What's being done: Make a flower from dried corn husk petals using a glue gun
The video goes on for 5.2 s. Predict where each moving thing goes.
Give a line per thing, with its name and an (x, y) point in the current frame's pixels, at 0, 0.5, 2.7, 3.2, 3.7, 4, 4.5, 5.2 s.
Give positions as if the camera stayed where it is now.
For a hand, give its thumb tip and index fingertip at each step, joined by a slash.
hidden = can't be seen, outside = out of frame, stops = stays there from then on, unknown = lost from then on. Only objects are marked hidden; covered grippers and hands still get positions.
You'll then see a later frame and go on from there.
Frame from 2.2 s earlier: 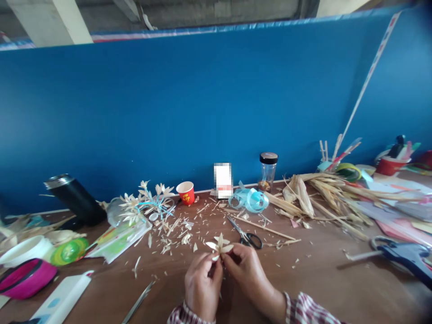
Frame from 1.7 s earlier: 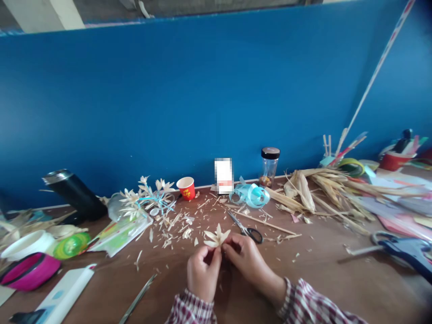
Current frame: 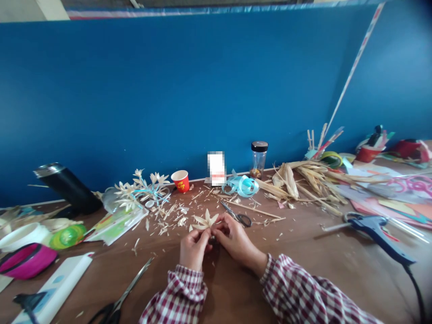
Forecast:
corn husk flower: (207, 221) (201, 221) (205, 223) (206, 222) (209, 221) (210, 218) (207, 220) (216, 221)
blue hot glue gun: (371, 225) (371, 225) (377, 219) (350, 219) (314, 218) (286, 217) (245, 202) (236, 200)
right hand: (215, 231)/(215, 224) (241, 224)/(240, 222) (382, 234)/(389, 229) unknown

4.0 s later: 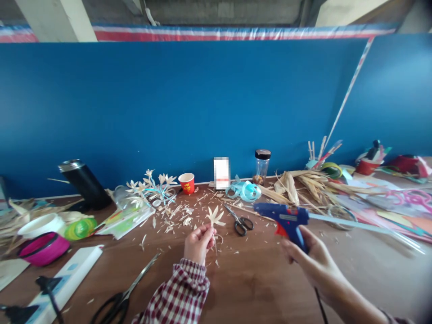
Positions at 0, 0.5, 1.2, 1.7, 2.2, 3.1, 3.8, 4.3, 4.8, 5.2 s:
corn husk flower: (215, 219) (212, 219) (221, 221) (220, 224) (221, 224) (220, 224) (220, 226) (218, 227) (197, 217) (199, 218)
blue hot glue gun: (287, 219) (249, 204) (240, 201) (239, 203) (239, 204) hidden (236, 207) (235, 207) (236, 216) (227, 229)
left hand: (215, 227)/(212, 226) (216, 224)/(214, 227) (222, 229)/(220, 228) (218, 228)/(220, 226) (219, 230)/(219, 220) (214, 225)/(219, 221) (218, 228)/(218, 222) (217, 227)/(217, 223) (196, 216)/(196, 215) (197, 219)/(199, 219)
right hand: (282, 236)/(287, 244) (240, 217)/(245, 223) (226, 218)/(234, 218) (225, 222)/(233, 222) (227, 224)/(233, 223) unknown

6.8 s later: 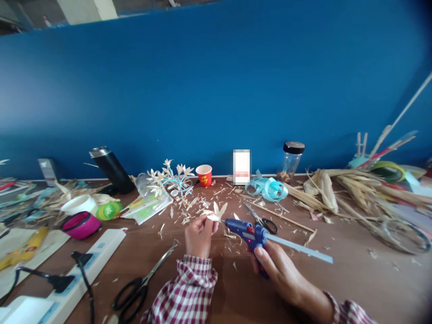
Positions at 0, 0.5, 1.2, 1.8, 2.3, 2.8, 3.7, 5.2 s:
corn husk flower: (216, 213) (217, 215) (214, 215) (216, 215) (218, 217) (215, 216) (220, 218) (225, 222)
blue hot glue gun: (250, 233) (249, 234) (248, 235) (337, 235) (411, 250) stops
single corn husk petal: (236, 217) (236, 217) (236, 217) (236, 217) (236, 217) (236, 217) (248, 205) (236, 226)
left hand: (214, 216)/(217, 217) (215, 217)/(219, 223) (212, 216)/(215, 216) (214, 219)/(212, 216) (215, 220)/(214, 218) (215, 220)/(215, 218) (217, 219)/(220, 222) (221, 222)/(224, 222)
right hand: (256, 248)/(258, 269) (255, 249)/(258, 270) (254, 249)/(258, 270) (346, 255)/(352, 244) (415, 264)/(431, 264) (283, 240)/(274, 239) (251, 202)/(248, 204) (235, 225)/(237, 231)

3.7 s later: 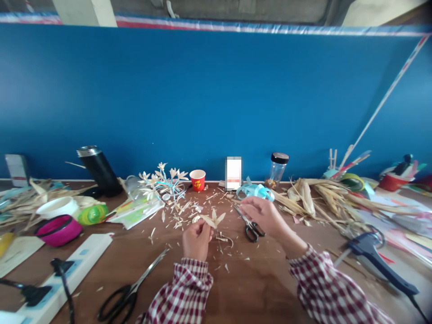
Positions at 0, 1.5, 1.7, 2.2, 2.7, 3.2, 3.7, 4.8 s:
single corn husk petal: (240, 209) (228, 228) (226, 228) (230, 231) hidden hidden hidden hidden
right hand: (243, 206)/(240, 208) (229, 227)/(230, 233) (230, 226)/(230, 231) (234, 228)/(232, 226) (229, 226)/(225, 218) (232, 225)/(226, 224) (230, 223)/(225, 228) (225, 222)/(224, 225)

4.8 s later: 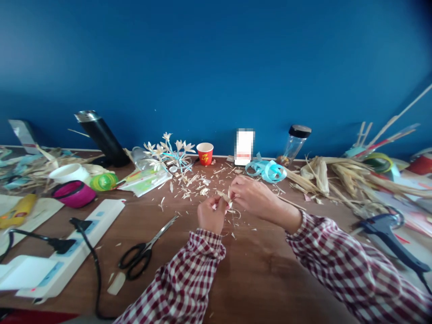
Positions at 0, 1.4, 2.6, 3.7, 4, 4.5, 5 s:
corn husk flower: (225, 198) (228, 195) (230, 196) (239, 196) stops
left hand: (228, 197)/(229, 199) (235, 203)/(231, 195) (233, 202)/(232, 201) (237, 202)/(234, 197) (238, 202)/(236, 199) (239, 203)/(236, 204) (241, 203)/(238, 204)
right hand: (234, 195)/(233, 198) (236, 192)/(235, 195) (234, 202)/(232, 203) (242, 199)/(241, 204) stops

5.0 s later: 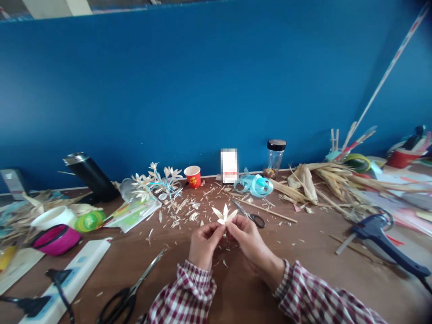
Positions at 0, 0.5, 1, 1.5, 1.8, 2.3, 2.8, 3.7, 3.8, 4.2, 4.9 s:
corn husk flower: (225, 217) (222, 220) (219, 223) (219, 223) (220, 223) (220, 221) (224, 217) (220, 217) (220, 217) (219, 218) (221, 220)
left hand: (226, 227)/(225, 227) (223, 227)/(223, 234) (219, 229)/(219, 232) (218, 229)/(219, 231) (219, 230)/(222, 230) (219, 234)/(224, 225) (223, 231)/(228, 226) (224, 226)/(224, 225) stops
right hand: (225, 222)/(229, 229) (224, 225)/(226, 230) (223, 227)/(223, 231) (221, 227)/(222, 232) (223, 226)/(223, 231) (223, 226)/(221, 226) (227, 223)/(226, 227) (227, 223)/(226, 226) (227, 223)/(225, 227) (223, 225)/(226, 225) (224, 223)/(227, 228)

